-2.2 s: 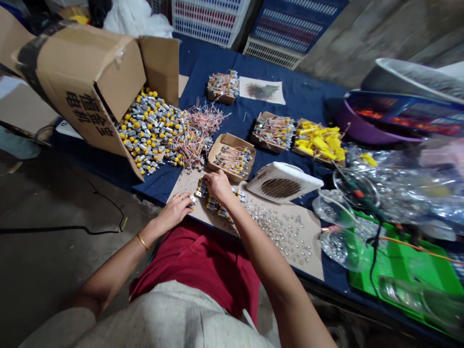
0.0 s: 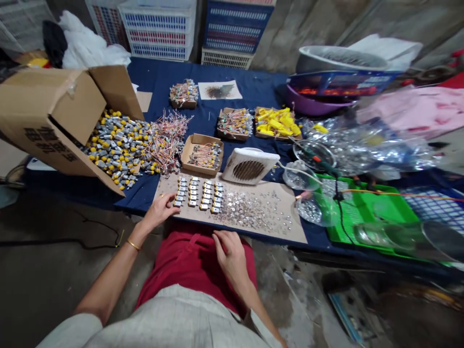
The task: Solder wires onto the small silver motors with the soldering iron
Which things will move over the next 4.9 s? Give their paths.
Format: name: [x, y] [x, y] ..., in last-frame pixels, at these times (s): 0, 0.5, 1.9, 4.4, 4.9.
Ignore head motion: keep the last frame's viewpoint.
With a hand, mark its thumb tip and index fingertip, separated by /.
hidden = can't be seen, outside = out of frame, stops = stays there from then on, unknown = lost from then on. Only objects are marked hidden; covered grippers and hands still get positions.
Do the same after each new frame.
green soldering gun: [316, 159] [316, 159] [316, 159] hidden [354, 240]
left hand: [178, 206]/[177, 195] [176, 183]/[178, 177] [177, 183]/[174, 178] [168, 192]/[168, 190] [175, 172]/[175, 171]
right hand: [215, 237]/[212, 234] [226, 259]/[222, 255] [224, 257]/[220, 255] unknown

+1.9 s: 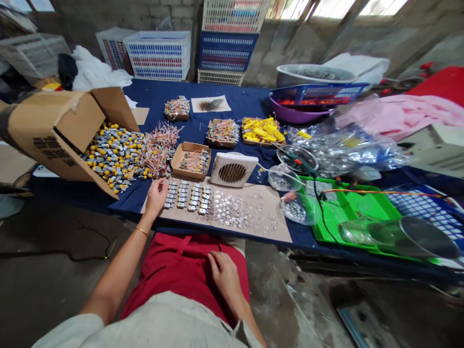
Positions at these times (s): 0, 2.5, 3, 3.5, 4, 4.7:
green soldering gun: [297, 161] hidden [326, 231] [277, 203] [256, 212] [268, 238]
thin red and white wire lead: hidden hidden hidden hidden [160, 186] [204, 209]
left hand: [167, 184]/[165, 180] [158, 193]/[158, 192] [164, 174]/[165, 173] [162, 179]/[159, 178] [168, 189]/[164, 193] [210, 212]/[207, 217]

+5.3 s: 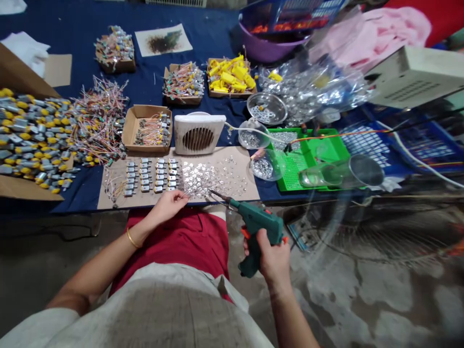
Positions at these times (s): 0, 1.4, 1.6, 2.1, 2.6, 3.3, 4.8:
green soldering gun: [259, 225] [232, 214] [232, 214] [225, 211] [233, 215] [234, 215] [241, 192]
thin red and white wire lead: [187, 197] [186, 196] [186, 196] [187, 196] [187, 196] [187, 196] [203, 205]
left hand: [190, 200]/[186, 204] [186, 193]/[184, 203] [187, 194]/[185, 202] [186, 194]/[185, 202] [185, 194]/[185, 202] [186, 194]/[185, 202] [203, 200]/[203, 211]
right hand: [255, 226]/[249, 232] [225, 218]/[224, 218] [225, 218]/[224, 219] [216, 218]/[220, 219] [226, 221]/[229, 225] [227, 221]/[231, 225] [257, 188]/[244, 176]

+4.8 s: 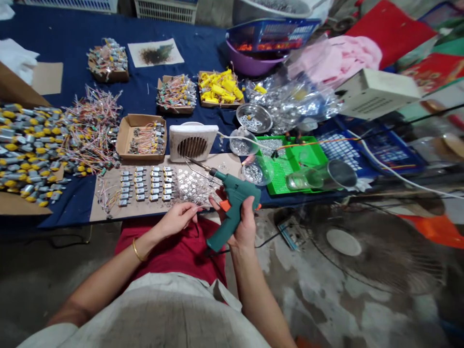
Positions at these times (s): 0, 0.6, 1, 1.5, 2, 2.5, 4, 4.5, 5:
green soldering gun: [235, 198] [236, 208] [232, 206] [229, 214] [226, 213] [230, 214] [243, 222] [237, 220] [243, 224]
left hand: [199, 207]/[199, 217] [207, 214]/[204, 223] [205, 214]/[203, 220] [203, 216]/[201, 221] [204, 219]/[200, 223] [201, 210]/[198, 215] [198, 201]/[196, 210] stops
right hand: [250, 194]/[237, 182] [249, 204]/[240, 191] [244, 202]/[230, 196] [240, 209]/[226, 204] [237, 208]/[222, 202] [245, 213]/[227, 208] [237, 227]/[241, 237] [232, 228]/[235, 232] [239, 232]/[243, 239]

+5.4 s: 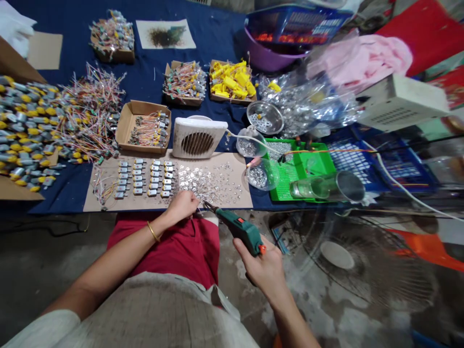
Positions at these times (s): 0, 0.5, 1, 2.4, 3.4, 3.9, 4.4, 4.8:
green soldering gun: [241, 229] [236, 223] [241, 230] [238, 223] [236, 222] [239, 224] [245, 226] [246, 227]
right hand: [236, 237]/[240, 244] [228, 231]/[231, 234] [234, 238]/[236, 243] [233, 232]/[238, 244] [231, 231]/[242, 247] [234, 234]/[241, 247] [239, 236]/[241, 245] [240, 237]/[242, 245]

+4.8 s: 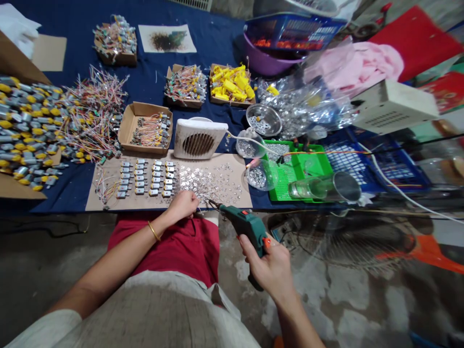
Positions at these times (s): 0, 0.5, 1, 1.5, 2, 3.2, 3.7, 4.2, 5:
green soldering gun: [246, 225] [248, 227] [224, 202] [216, 209] [210, 212] [197, 217] [195, 223] [199, 223] [200, 223]
thin red and white wire lead: [196, 208] [196, 207] [169, 204] [156, 208] [155, 217] stops
left hand: [199, 200]/[196, 209] [200, 200]/[196, 207] [172, 200]/[170, 207] [165, 200]/[162, 202] [158, 195]/[159, 198] stops
right hand: [241, 235]/[243, 243] [244, 236]/[248, 250] [221, 206]/[216, 217] [213, 217]/[215, 231] [205, 219]/[211, 235] [193, 228]/[194, 231] [191, 233]/[189, 232] [197, 234]/[195, 234] [197, 233]/[196, 234]

